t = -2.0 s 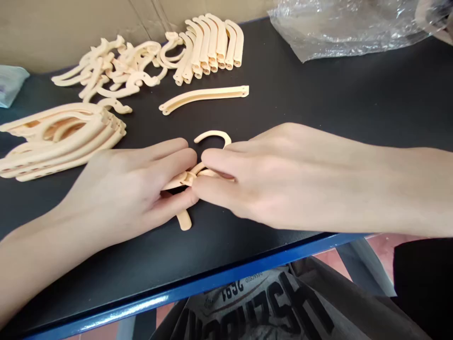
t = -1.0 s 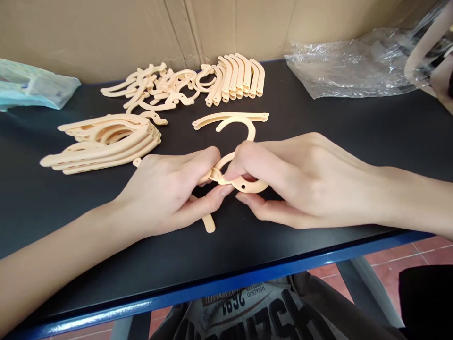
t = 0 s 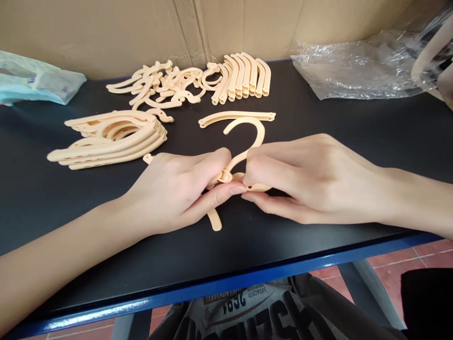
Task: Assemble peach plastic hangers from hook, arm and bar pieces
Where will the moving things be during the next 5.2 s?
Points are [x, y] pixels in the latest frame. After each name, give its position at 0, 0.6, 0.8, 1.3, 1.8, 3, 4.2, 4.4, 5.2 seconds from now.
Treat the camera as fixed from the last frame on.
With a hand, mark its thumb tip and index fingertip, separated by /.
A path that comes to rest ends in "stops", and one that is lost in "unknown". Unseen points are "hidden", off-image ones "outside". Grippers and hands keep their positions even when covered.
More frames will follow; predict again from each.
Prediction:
peach notched hanger end piece: [263, 186] [263, 188] [263, 188] [268, 185] [273, 183] hidden [262, 174] [266, 175] [266, 180]
left hand: [237, 187]/[219, 186] [238, 189]/[224, 185] [239, 190]/[224, 186] [242, 192]/[222, 178] [239, 187]/[230, 162] [235, 185]/[223, 187] [237, 179]/[221, 181] [237, 185]/[215, 188] [240, 190]/[223, 183]
right hand: [253, 184]/[255, 194] [250, 189]/[244, 193] [252, 190]/[245, 193] unknown

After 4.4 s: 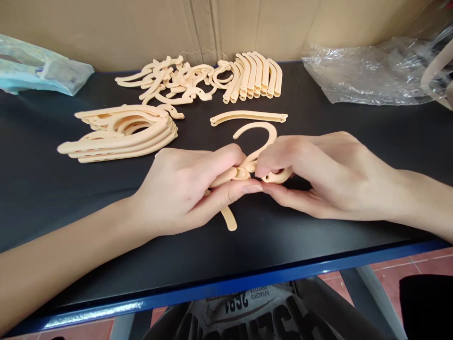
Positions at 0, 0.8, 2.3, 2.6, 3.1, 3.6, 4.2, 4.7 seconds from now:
peach hanger hook with attached arm: [246, 163] [246, 168] [238, 157] [217, 131] [228, 130] [224, 130] [227, 135] [239, 148]
peach grooved hanger arm: [248, 115] [248, 115] [248, 115] [248, 115] [266, 122] [263, 131] [256, 160] [271, 154]
peach notched hanger end piece: [282, 176] [280, 180] [285, 155] [274, 155] stops
left hand: [257, 184]/[230, 186] [257, 189]/[237, 182] [237, 169]/[233, 169] [226, 144]/[235, 128] [232, 146]/[233, 132] [231, 143]/[227, 133] [236, 141]/[233, 149] [243, 157]/[240, 168]
right hand: [269, 178]/[263, 184] [266, 181]/[255, 183] [262, 175]/[266, 161] [260, 168]/[257, 162] [270, 117]/[273, 106] [284, 112]/[263, 121] [264, 164]/[261, 166] [261, 163]/[256, 161]

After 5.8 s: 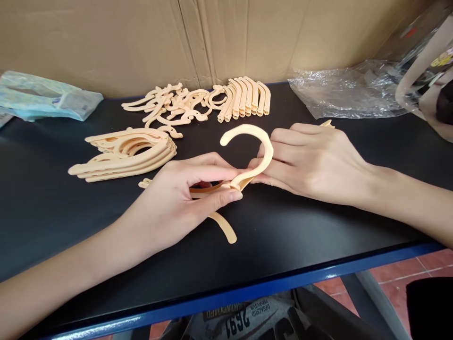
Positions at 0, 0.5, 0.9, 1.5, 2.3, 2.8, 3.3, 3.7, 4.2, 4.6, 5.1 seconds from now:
peach hanger hook with attached arm: [237, 180] [238, 178] [236, 171] [239, 170] [249, 113] [264, 158] [309, 123] [291, 147] [283, 157] [282, 159] [280, 162]
peach grooved hanger arm: [276, 158] [278, 159] [268, 171] [267, 177] [302, 125] [348, 135] hidden hidden hidden hidden hidden
peach notched hanger end piece: [265, 167] [265, 167] [265, 167] [265, 167] [265, 167] [265, 167] [265, 167] [265, 167] [278, 192] [261, 229] [262, 235]
peach notched hanger end piece: [222, 222] [222, 222] [222, 222] [222, 222] [222, 222] [222, 222] [227, 227] [233, 195] hidden hidden hidden
left hand: [242, 191]/[246, 196] [240, 185]/[248, 192] [236, 179]/[254, 152] [218, 186]/[253, 147] [227, 179]/[245, 130] [233, 183]/[258, 162] [235, 221]/[262, 178] [247, 207]/[250, 185] [240, 193]/[249, 193] [236, 190]/[240, 200] [232, 202]/[241, 209]
right hand: [255, 171]/[263, 166] [254, 173]/[259, 165] [250, 178]/[258, 169] [248, 181]/[250, 171] [262, 117]/[286, 125] [252, 177]/[239, 147] [269, 132]/[264, 128] [257, 157]/[252, 155] [255, 166]/[248, 164] [256, 170]/[247, 168] [255, 173]/[247, 172]

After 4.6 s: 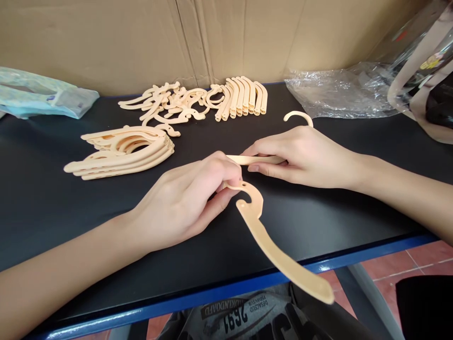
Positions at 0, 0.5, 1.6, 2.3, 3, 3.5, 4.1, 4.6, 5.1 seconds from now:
peach notched hanger end piece: [256, 225] [255, 231] [241, 205] [246, 200] [252, 199] stops
left hand: [233, 187]/[236, 196] [229, 199]/[238, 205] [230, 212]/[215, 245] [219, 215]/[216, 248] [241, 217]/[229, 228] [243, 219]/[231, 227] [244, 211]/[231, 228] [241, 209]/[230, 226] [241, 209]/[229, 225]

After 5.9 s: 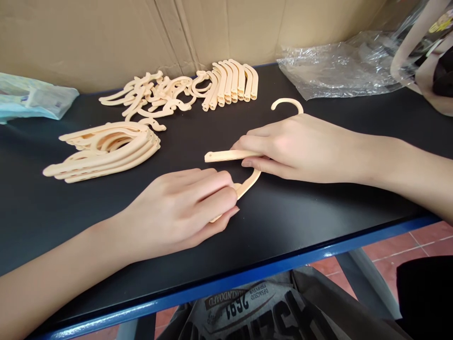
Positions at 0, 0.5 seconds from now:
left hand: [230, 204]/[213, 220] [232, 201]/[220, 210]

